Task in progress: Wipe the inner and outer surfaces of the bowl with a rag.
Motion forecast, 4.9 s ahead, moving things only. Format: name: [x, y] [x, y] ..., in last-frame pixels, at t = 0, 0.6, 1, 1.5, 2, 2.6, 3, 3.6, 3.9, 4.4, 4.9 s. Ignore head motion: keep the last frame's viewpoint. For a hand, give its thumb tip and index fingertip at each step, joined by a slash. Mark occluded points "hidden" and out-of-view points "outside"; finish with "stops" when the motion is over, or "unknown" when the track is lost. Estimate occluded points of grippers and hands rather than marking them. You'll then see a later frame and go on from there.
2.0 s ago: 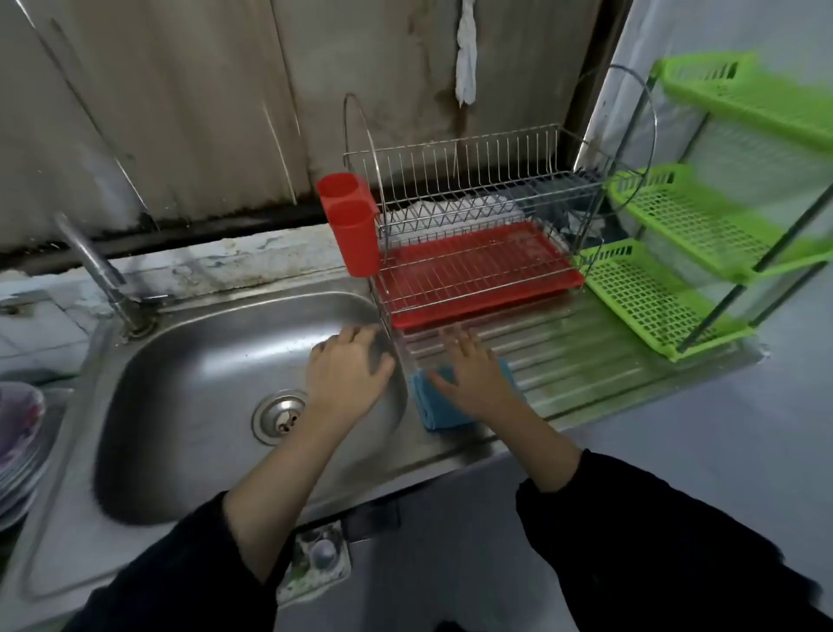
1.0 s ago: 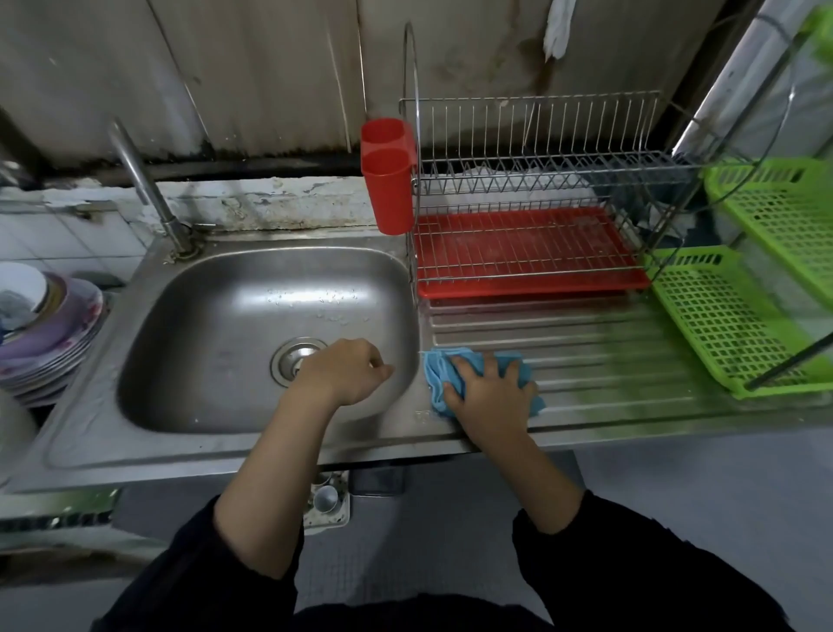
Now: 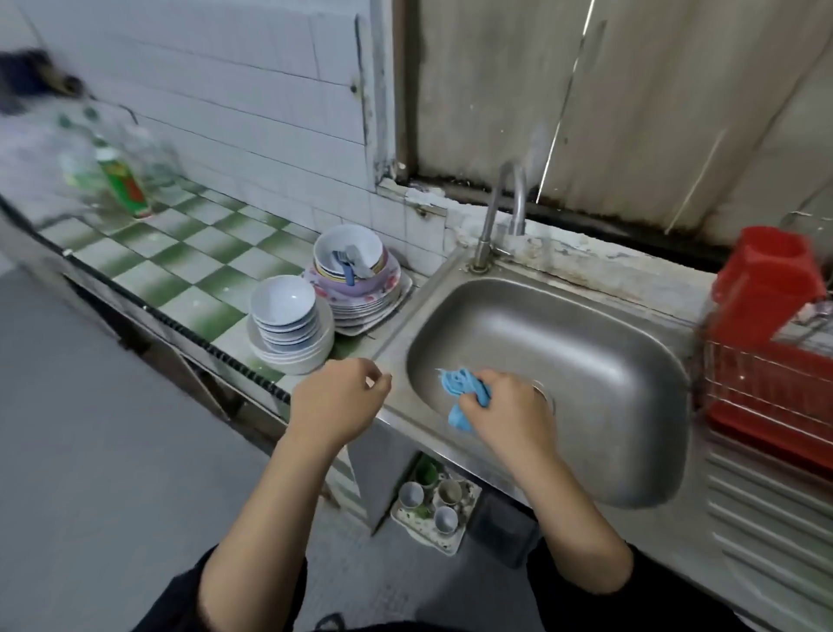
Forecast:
blue rag: [463, 392] [315, 316] [309, 284] [311, 286] [307, 290] [334, 283] [337, 292] [313, 252] [277, 228] [243, 250] [230, 210]
small white bowl with blue stripes: [282, 301] [282, 301] [282, 301] [291, 307] [288, 304] [277, 283] [278, 276] [268, 258] [261, 251] [250, 238] [255, 223]
left hand: [388, 366]/[380, 378] [236, 315]/[237, 331] [263, 303]/[267, 305] [267, 309]/[264, 288] [250, 294]/[262, 294] [256, 260]/[259, 269] [277, 259]/[284, 257] [259, 239]/[266, 236] [230, 219]/[247, 215] [219, 203]/[236, 200] [219, 190]/[243, 185]
right hand: [468, 386]/[469, 383] [332, 317]/[338, 319] [319, 286]/[327, 281] [311, 288]/[321, 281] [313, 285]/[313, 284] [344, 273]/[340, 274] [346, 274]/[356, 270] [348, 235]/[323, 241] [297, 228]/[304, 219] [274, 254]/[247, 255] [242, 222]/[225, 206]

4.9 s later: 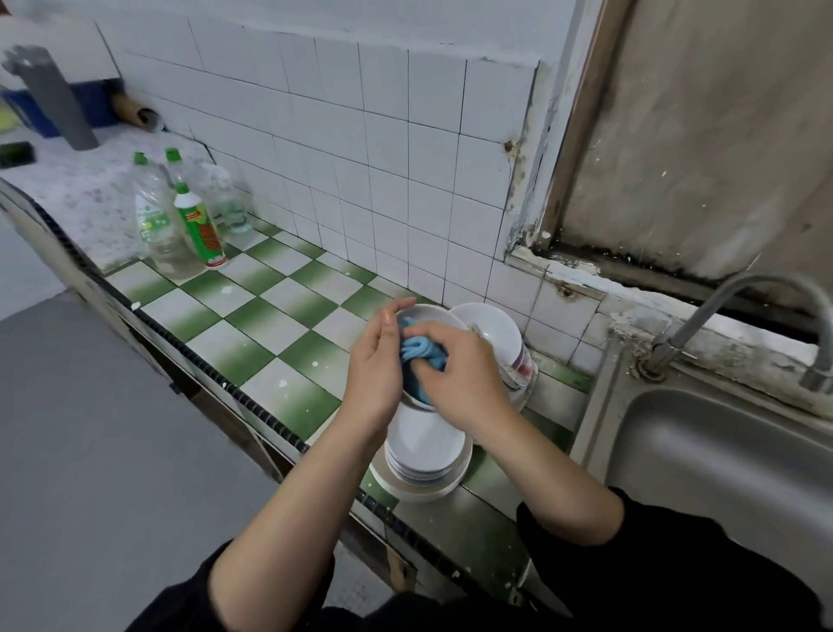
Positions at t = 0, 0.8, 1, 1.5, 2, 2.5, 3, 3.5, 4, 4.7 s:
blue rag: [420, 357] [436, 401] [426, 374] [426, 374] [437, 390] [438, 353] [417, 373] [419, 379] [421, 409] [409, 372]
small white bowl with blue stripes: [428, 354] [423, 377] [436, 387] [436, 375] [437, 381] [437, 374] [422, 364] [414, 379] [412, 389] [413, 366]
left hand: [386, 310]/[418, 304] [386, 315]/[417, 322] [399, 324]/[430, 336] [401, 318]/[432, 323] [408, 326]/[434, 328] [402, 320]/[429, 321] [382, 305]/[416, 309] [379, 312]/[413, 326] [377, 326]/[409, 331] [372, 315]/[402, 309]
right hand: [414, 356]/[393, 333] [458, 380]/[409, 408] [459, 344]/[410, 362] [461, 352]/[409, 370] [418, 368]/[399, 373] [424, 344]/[415, 337] [402, 349]/[385, 345] [415, 365]/[395, 375] [390, 396]/[376, 398] [388, 349]/[373, 340]

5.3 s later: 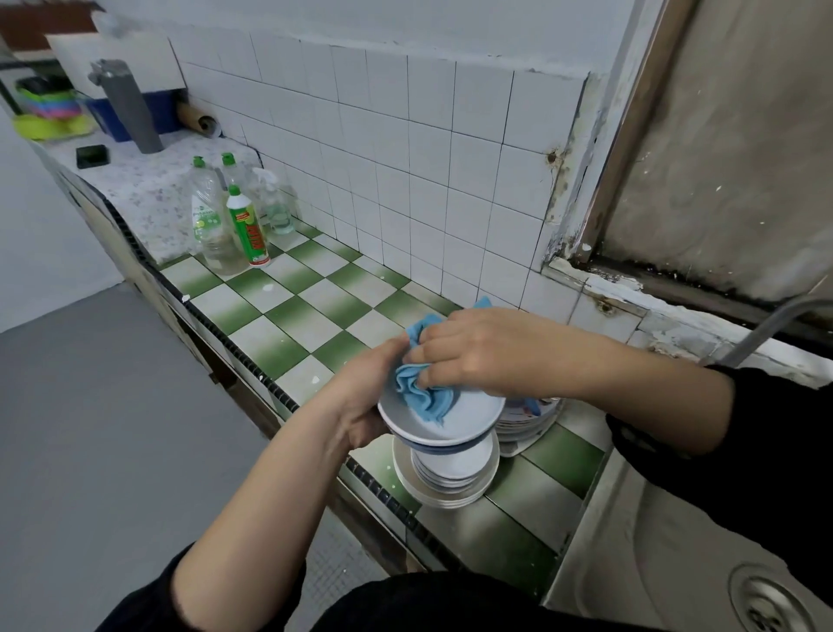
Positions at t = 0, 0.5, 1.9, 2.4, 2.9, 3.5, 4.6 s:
blue rag: [426, 382] [446, 397] [503, 263] [459, 289] [485, 312] [456, 292] [504, 320]
small white bowl with blue stripes: [441, 396] [429, 380] [416, 387] [440, 362] [443, 354] [431, 342] [443, 326]
left hand: [414, 343]/[439, 358] [392, 323]/[420, 324] [425, 322]/[410, 356] [426, 285]/[431, 329] [442, 288]/[444, 273] [410, 275]/[428, 283] [394, 280]/[398, 290]
right hand: [450, 371]/[431, 378] [413, 387]/[399, 390] [478, 294]/[491, 215] [450, 309]/[450, 254] [477, 304]/[504, 268] [444, 297]/[453, 251] [518, 293]/[522, 273]

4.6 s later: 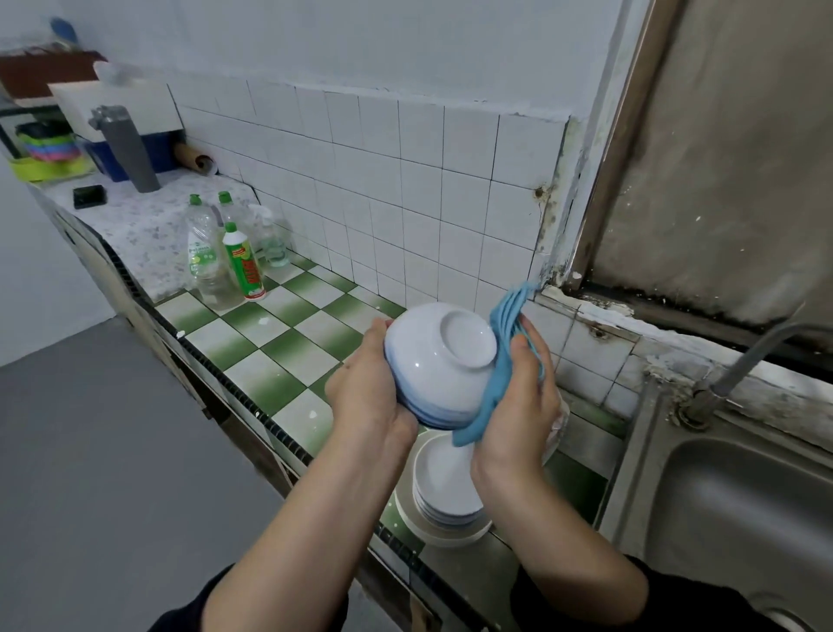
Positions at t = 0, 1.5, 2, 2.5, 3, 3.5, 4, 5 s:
blue rag: [501, 358] [496, 338] [483, 355] [477, 358] [470, 351] [461, 375] [492, 352] [487, 344]
small white bowl with blue stripes: [441, 365] [450, 383] [447, 397] [425, 382] [425, 378] [415, 348] [433, 338] [441, 382]
left hand: [392, 320]/[396, 331] [415, 309]/[434, 326] [408, 329]/[420, 341] [384, 316]/[397, 326] [386, 308]/[399, 328] [367, 294]/[378, 304] [395, 284]/[397, 296] [408, 312]/[417, 329]
right hand: [513, 332]/[516, 312] [496, 326]/[471, 295] [485, 324]/[458, 320] [443, 345]/[424, 313] [456, 325]/[436, 311] [450, 365]/[447, 332] [473, 343]/[459, 320] [462, 325]/[446, 320]

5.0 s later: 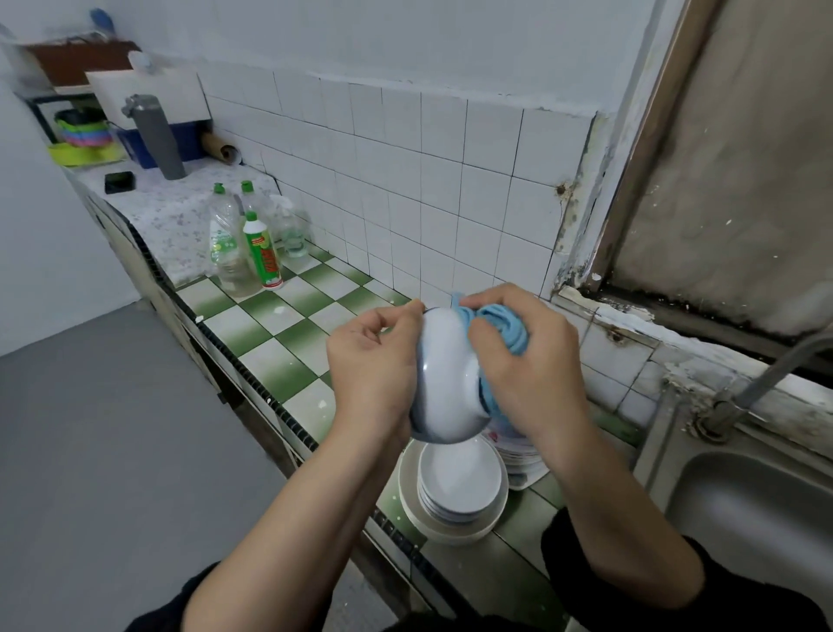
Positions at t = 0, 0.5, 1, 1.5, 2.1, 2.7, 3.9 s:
blue rag: [497, 339] [491, 371] [494, 317] [501, 332] [490, 323] [512, 327] [449, 372]
small white bowl with blue stripes: [449, 375] [440, 344] [455, 351] [443, 325] [446, 352] [456, 365] [442, 370]
left hand: [418, 303]/[427, 321] [392, 298]/[403, 304] [434, 275]/[440, 301] [397, 283]/[407, 286] [407, 267]/[433, 319] [509, 422]/[434, 296] [495, 436]/[424, 307]
right hand: [473, 318]/[457, 313] [463, 370]/[470, 338] [479, 289]/[461, 290] [491, 317]/[489, 289] [476, 306]/[464, 294] [479, 313]/[463, 285] [412, 323]/[408, 321]

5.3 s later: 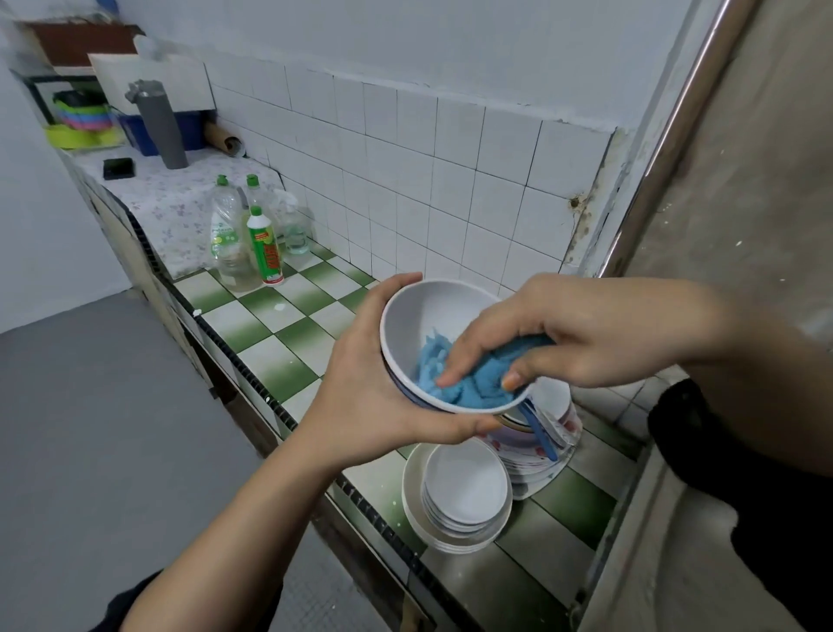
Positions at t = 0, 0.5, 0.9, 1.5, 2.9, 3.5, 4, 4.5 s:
blue rag: [475, 370] [487, 366] [433, 343] [467, 373] [469, 385] [489, 370] [489, 328] [530, 341]
small white bowl with blue stripes: [454, 348] [448, 348] [457, 388] [458, 375] [471, 388] [475, 349] [516, 357] [530, 356]
left hand: [483, 430]/[430, 283] [467, 425]/[431, 283] [473, 402]/[447, 338] [499, 453]/[457, 303] [519, 459]/[461, 304] [514, 427]/[448, 265] [552, 428]/[506, 266] [568, 433]/[501, 268]
right hand: [492, 375]/[436, 380] [509, 376]/[450, 403] [511, 347]/[471, 382] [446, 362]/[415, 354] [442, 367]/[451, 340] [470, 398]/[450, 369] [503, 355]/[470, 357] [522, 367]/[474, 341]

